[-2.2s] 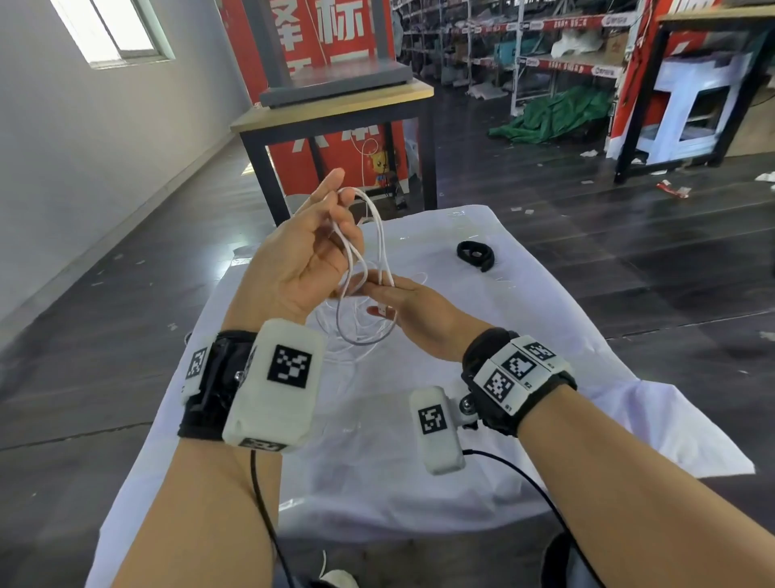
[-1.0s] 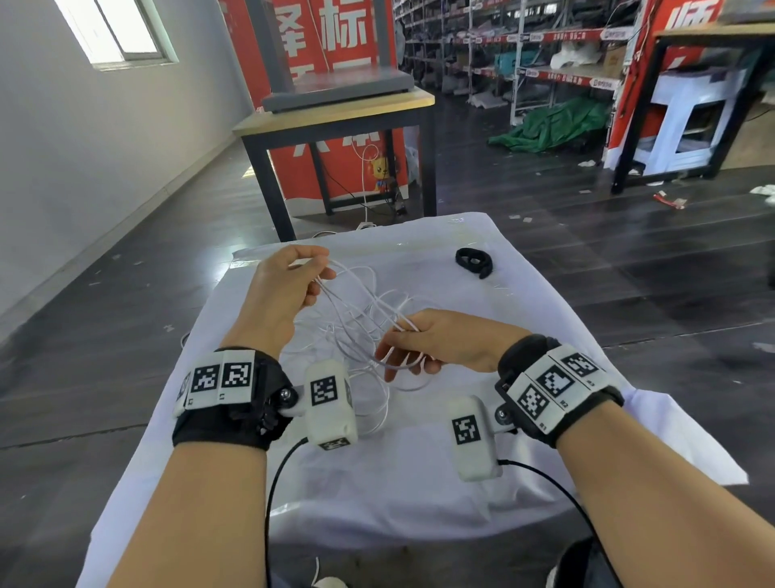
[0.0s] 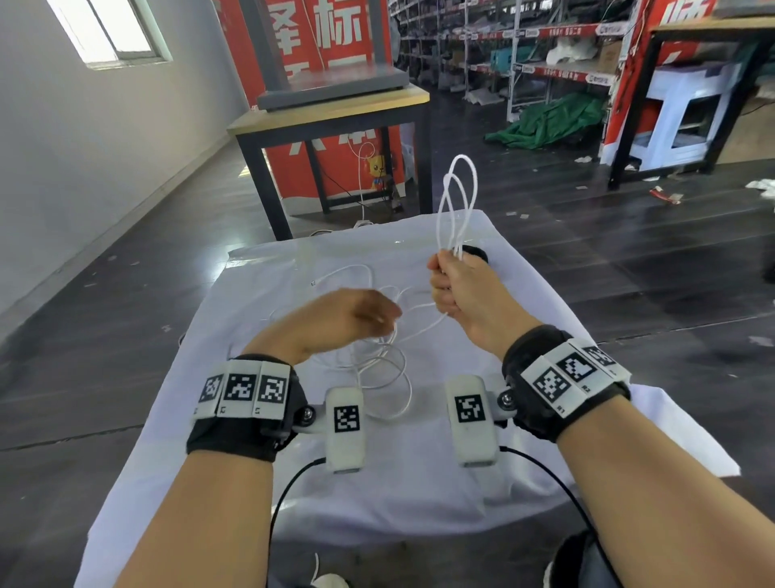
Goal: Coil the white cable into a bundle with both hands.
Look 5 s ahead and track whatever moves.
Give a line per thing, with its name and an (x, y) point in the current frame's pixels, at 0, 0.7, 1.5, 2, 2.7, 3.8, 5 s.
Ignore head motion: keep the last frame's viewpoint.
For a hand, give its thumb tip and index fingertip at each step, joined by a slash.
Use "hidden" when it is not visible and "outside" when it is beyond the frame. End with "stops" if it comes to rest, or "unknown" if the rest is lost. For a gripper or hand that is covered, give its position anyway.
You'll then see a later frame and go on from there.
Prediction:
white cable: (418, 306) (385, 305) (421, 293) (417, 301) (368, 296) (390, 304) (409, 292)
left hand: (390, 329)/(400, 316) (325, 281)/(336, 278) (383, 301)/(395, 277) (360, 347)/(356, 337) (255, 282)/(248, 271) (338, 319)/(336, 325) (373, 292)/(377, 295)
right hand: (443, 255)/(434, 269) (431, 336)/(428, 346) (449, 268)/(438, 287) (457, 259)/(449, 281) (442, 317)/(433, 331) (459, 265)/(446, 276) (429, 282)/(415, 294)

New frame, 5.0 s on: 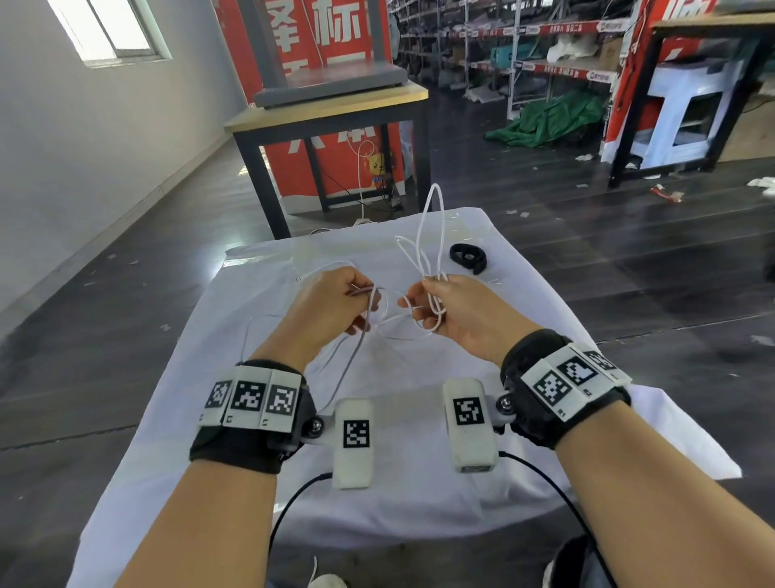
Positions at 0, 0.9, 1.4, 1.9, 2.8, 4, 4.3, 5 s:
white cable: (406, 291) (379, 311) (368, 332) (380, 302) (377, 308) (360, 312) (370, 324) (383, 322)
left hand: (369, 291)/(373, 294) (358, 249)/(366, 263) (369, 257)/(377, 261) (368, 243)/(361, 219) (355, 260)/(367, 273) (314, 227)/(320, 260) (353, 234)/(343, 276) (356, 259)/(353, 282)
right hand: (426, 281)/(412, 294) (405, 327)/(402, 343) (399, 351)/(401, 374) (410, 288)/(403, 310) (386, 304)/(376, 325) (433, 308)/(416, 313) (407, 275)/(416, 253) (426, 247)/(417, 272)

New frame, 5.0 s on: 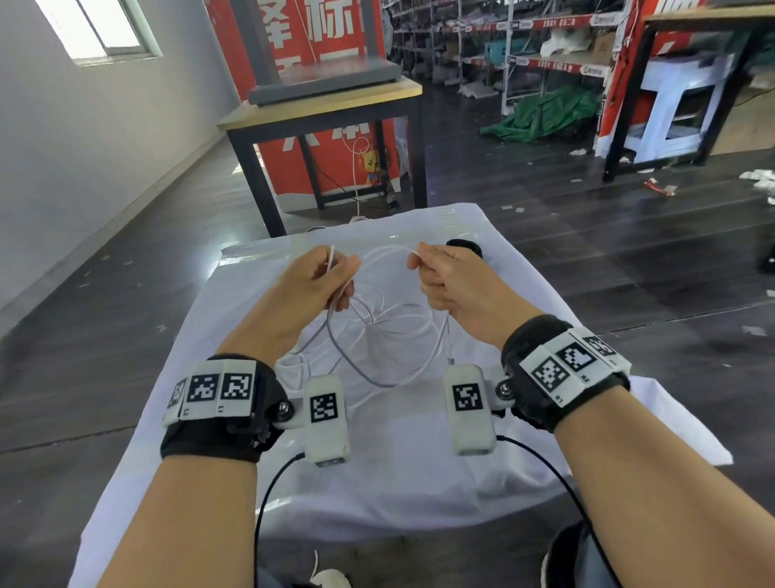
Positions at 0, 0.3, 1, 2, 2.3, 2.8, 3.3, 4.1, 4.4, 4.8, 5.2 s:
white cable: (380, 318) (382, 315) (357, 303) (348, 302) (365, 310) (417, 316) (375, 313) (365, 311) (358, 320) (364, 317) (357, 309)
left hand: (352, 256)/(350, 278) (309, 266)/(290, 292) (297, 222)/(310, 231) (292, 247)/(294, 252) (326, 250)/(327, 249) (395, 331)/(399, 330) (368, 248)/(376, 246) (350, 261)/(344, 261) (331, 269)/(334, 263) (344, 299)/(344, 306) (335, 252)/(337, 264)
right hand: (422, 242)/(413, 267) (456, 231)/(441, 251) (382, 283)/(373, 307) (365, 296)/(367, 321) (396, 269)/(395, 289) (481, 243)/(466, 253) (405, 287)/(401, 309) (387, 291)/(404, 322) (388, 313)/(402, 349) (394, 287)/(401, 324) (394, 311)/(384, 337)

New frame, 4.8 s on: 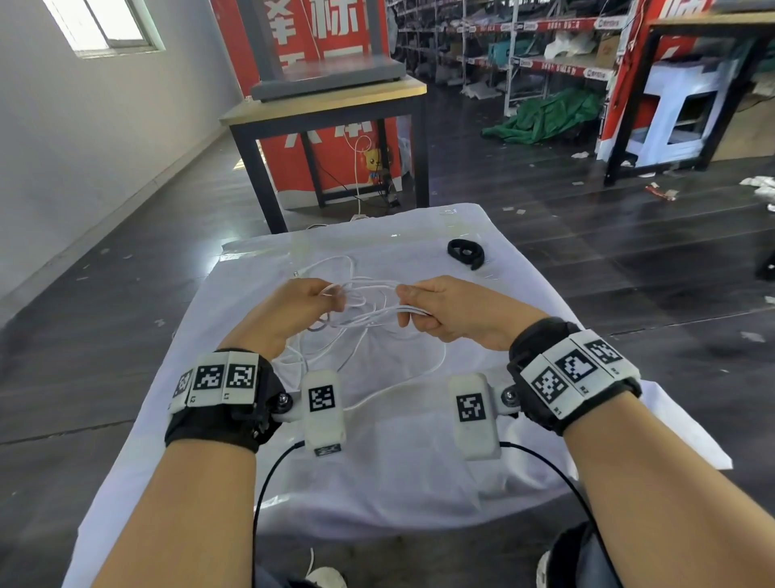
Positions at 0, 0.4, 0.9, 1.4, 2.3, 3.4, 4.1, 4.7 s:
white cable: (366, 315) (359, 307) (370, 292) (363, 289) (367, 304) (419, 294) (419, 305) (406, 286)
left hand: (346, 297)/(346, 304) (339, 249)/(340, 262) (329, 218)/(342, 198) (314, 225)/(320, 204) (300, 229)/(313, 224) (379, 283)/(383, 277) (369, 275)/(372, 274) (339, 226)/(339, 223)
right hand: (397, 286)/(403, 323) (397, 310)/(386, 335) (396, 286)/(387, 309) (381, 284)/(367, 303) (399, 269)/(393, 291) (454, 240)/(441, 246) (476, 241)/(465, 248) (448, 256)/(440, 264)

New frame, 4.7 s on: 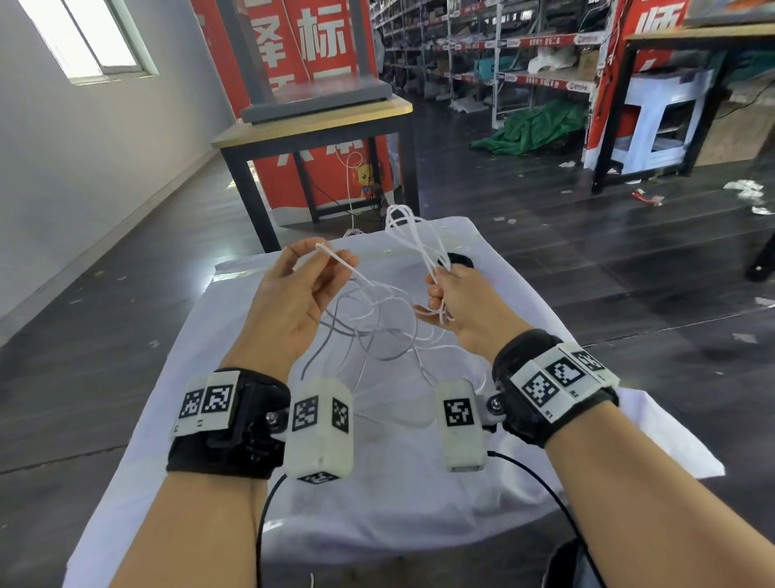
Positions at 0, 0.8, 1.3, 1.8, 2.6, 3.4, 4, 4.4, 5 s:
white cable: (394, 303) (358, 330) (359, 345) (361, 345) (361, 320) (372, 325) (366, 322) (366, 327) (369, 330)
left hand: (325, 247)/(326, 244) (324, 267)/(324, 281) (365, 294)/(364, 298) (357, 265)/(364, 288) (286, 232)/(335, 265) (346, 235)/(361, 254) (337, 285)/(346, 274) (321, 283)/(323, 270) (307, 227)/(327, 261)
right hand: (434, 272)/(427, 280) (395, 317)/(396, 336) (386, 338)/(385, 354) (385, 315)/(378, 326) (396, 284)/(388, 301) (398, 291)/(387, 309) (396, 296)/(387, 309) (397, 288)/(382, 305) (379, 290)/(378, 319)

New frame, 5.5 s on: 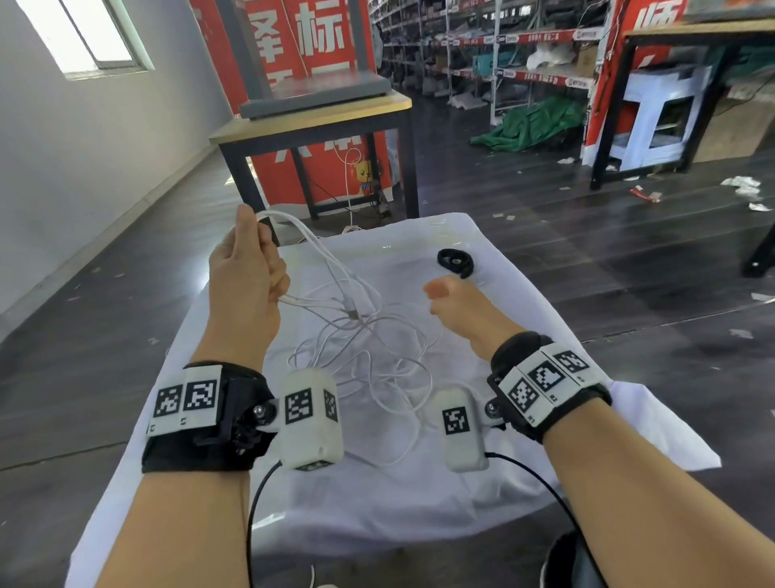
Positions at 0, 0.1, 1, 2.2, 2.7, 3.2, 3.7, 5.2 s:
white cable: (351, 321) (355, 325) (359, 326) (419, 311) (391, 315) (403, 305) (361, 291) (416, 297)
left hand: (246, 206)/(269, 241) (259, 203)/(277, 240) (277, 207)/(298, 237) (390, 341)/(401, 332) (341, 270)/(346, 276) (372, 352)/(360, 333) (285, 270)/(309, 273) (375, 308)/(387, 308)
right hand: (432, 297)/(422, 285) (412, 270)/(413, 262) (347, 308)/(341, 347) (457, 231)/(447, 248) (427, 275)/(417, 293) (437, 249)/(428, 265) (495, 246)/(484, 257) (475, 253)/(460, 264)

